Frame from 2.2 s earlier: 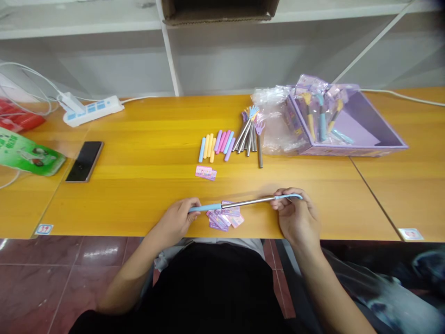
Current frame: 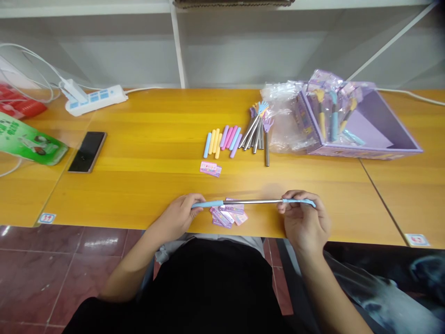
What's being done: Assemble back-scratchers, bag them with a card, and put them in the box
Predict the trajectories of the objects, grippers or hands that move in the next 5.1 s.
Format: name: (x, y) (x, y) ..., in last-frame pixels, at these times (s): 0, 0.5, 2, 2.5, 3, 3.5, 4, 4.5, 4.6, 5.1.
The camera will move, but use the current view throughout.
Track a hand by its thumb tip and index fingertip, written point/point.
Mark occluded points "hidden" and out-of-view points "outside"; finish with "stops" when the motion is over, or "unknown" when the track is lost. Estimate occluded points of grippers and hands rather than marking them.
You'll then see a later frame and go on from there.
blue telescopic back-scratcher: (253, 201) (257, 205) (241, 211) (234, 212) (231, 211) (228, 213) (227, 213) (237, 197) (246, 202) (241, 200)
left hand: (200, 207)/(204, 204) (199, 212)/(204, 209) (198, 214)/(202, 213) (198, 215)/(202, 215) (200, 212)/(204, 210) (206, 218)/(206, 208) (205, 215)/(220, 208) (159, 203)/(172, 196) (149, 207)/(161, 200) (151, 205)/(149, 203)
right hand: (298, 199)/(295, 201) (302, 201)/(298, 203) (260, 219)/(265, 211) (248, 222)/(251, 212) (246, 223)/(248, 211) (252, 218)/(240, 206) (246, 214)/(234, 209) (323, 199)/(317, 198) (343, 200)/(338, 202) (343, 204)/(336, 195)

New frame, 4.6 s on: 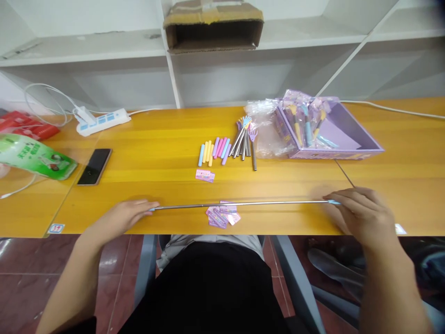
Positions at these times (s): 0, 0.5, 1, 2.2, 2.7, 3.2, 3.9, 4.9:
blue telescopic back-scratcher: (238, 203) (234, 201) (233, 203) (219, 210) (219, 208) (224, 209) (236, 200) (222, 203)
left hand: (151, 211)/(162, 205) (153, 210)/(151, 209) (153, 208)/(151, 208) (207, 213)/(213, 205) (205, 212)/(216, 205) (195, 213)/(212, 205) (146, 204)/(157, 198) (179, 208)/(183, 202)
right hand: (323, 196)/(320, 198) (325, 200)/(318, 193) (319, 203)/(315, 196) (239, 207)/(230, 203) (238, 207)/(228, 199) (256, 205)/(243, 198) (336, 201)/(325, 192) (273, 199)/(276, 197)

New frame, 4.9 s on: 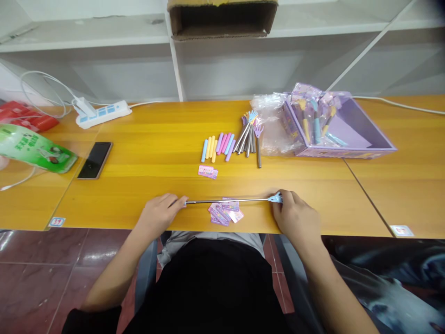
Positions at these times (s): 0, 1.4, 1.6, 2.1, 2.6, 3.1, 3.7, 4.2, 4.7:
blue telescopic back-scratcher: (225, 200) (224, 208) (225, 209) (225, 210) (237, 198) (235, 196) (236, 197) (234, 200) (227, 206)
left hand: (181, 205)/(186, 199) (205, 208)/(221, 203) (207, 210)/(222, 205) (205, 210)/(221, 205) (152, 197)/(166, 193) (151, 196)/(157, 191) (151, 197)/(158, 191) (177, 204)/(185, 198) (196, 210)/(209, 205)
right hand: (278, 198)/(281, 195) (238, 210)/(234, 206) (238, 215)/(232, 208) (238, 214)/(232, 209) (310, 202)/(307, 201) (318, 200)/(315, 197) (323, 195)/(319, 198) (288, 193)/(284, 198) (249, 202)/(244, 202)

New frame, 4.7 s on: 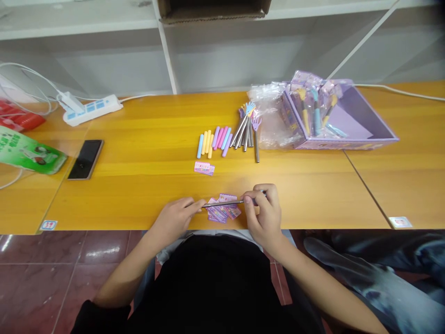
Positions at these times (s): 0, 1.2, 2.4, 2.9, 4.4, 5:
blue telescopic back-scratcher: (224, 203) (193, 149) (208, 154) (215, 156) (232, 152) (223, 158)
clear plastic bag: hidden (273, 122) (224, 170) (209, 186) (154, 144) (137, 139)
left hand: (193, 209)/(205, 203) (196, 160)/(196, 153) (210, 164)/(207, 170) (213, 170)/(216, 179) (199, 155)/(205, 152) (185, 143)/(189, 142)
right hand: (246, 199)/(240, 199) (267, 130)/(281, 122) (217, 163)/(212, 162) (216, 150)/(217, 157) (229, 148)/(223, 159) (219, 159)/(229, 169)

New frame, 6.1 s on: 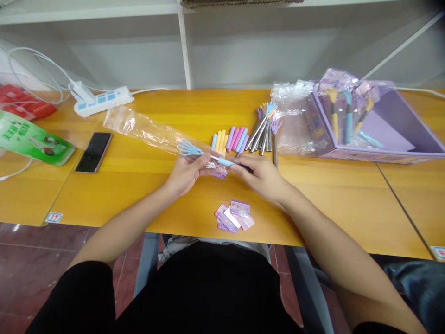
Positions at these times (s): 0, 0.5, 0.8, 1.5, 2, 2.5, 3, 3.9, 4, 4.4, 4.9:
blue telescopic back-scratcher: (211, 157) (201, 150) (194, 154) (191, 146) (202, 147) (204, 149) (205, 148) (207, 155) (207, 155) (207, 154) (203, 178)
clear plastic bag: (160, 137) (170, 142) (187, 151) (186, 143) (194, 136) (196, 138) (194, 134) (197, 141) (198, 141) (197, 140) (199, 168)
left hand: (211, 153)/(214, 156) (201, 143)/(205, 147) (225, 171)/(230, 174) (218, 163)/(218, 163) (221, 166)/(225, 173) (223, 170)/(228, 175) (232, 190)/(226, 185) (232, 185)/(231, 183) (232, 184)/(232, 182) (226, 178)/(228, 176) (204, 148)/(202, 152)
right hand: (230, 166)/(232, 173) (235, 164)/(235, 159) (222, 181)/(234, 167) (227, 179)/(225, 171) (224, 184)/(226, 181) (222, 184)/(224, 170) (223, 184)/(225, 163) (224, 178)/(233, 186) (226, 176)/(233, 186) (229, 171)/(234, 185) (236, 212)/(240, 200)

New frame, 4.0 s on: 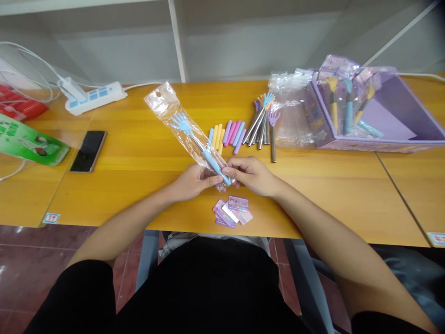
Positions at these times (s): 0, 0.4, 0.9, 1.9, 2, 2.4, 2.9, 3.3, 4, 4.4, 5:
blue telescopic back-scratcher: (202, 150) (202, 149) (199, 174) (223, 218) (222, 222) (221, 229) stops
clear plastic bag: (192, 136) (191, 135) (195, 164) (223, 212) (224, 215) (223, 218) (225, 216) (225, 215) (220, 215) (222, 213) (225, 214)
purple printed card: (238, 203) (238, 203) (236, 203) (238, 190) (237, 186) (231, 179) (235, 178) (237, 178) (234, 172) (234, 170) (231, 189)
left hand: (228, 179)/(229, 178) (222, 173)/(224, 172) (199, 143)/(197, 147) (233, 214)/(233, 202) (232, 220)/(235, 207) (228, 231)/(243, 213) (231, 198)/(233, 189) (230, 191)/(230, 190) (224, 174)/(221, 171) (223, 173)/(221, 170) (224, 177)/(222, 170)
right hand: (222, 171)/(230, 181) (224, 166)/(230, 180) (234, 207)/(237, 195) (240, 197)/(245, 185) (239, 191)/(245, 185) (234, 187)/(240, 182) (237, 187)/(236, 178) (236, 186)/(238, 179) (232, 177)/(239, 165) (232, 174)/(238, 162) (231, 182)/(226, 178)

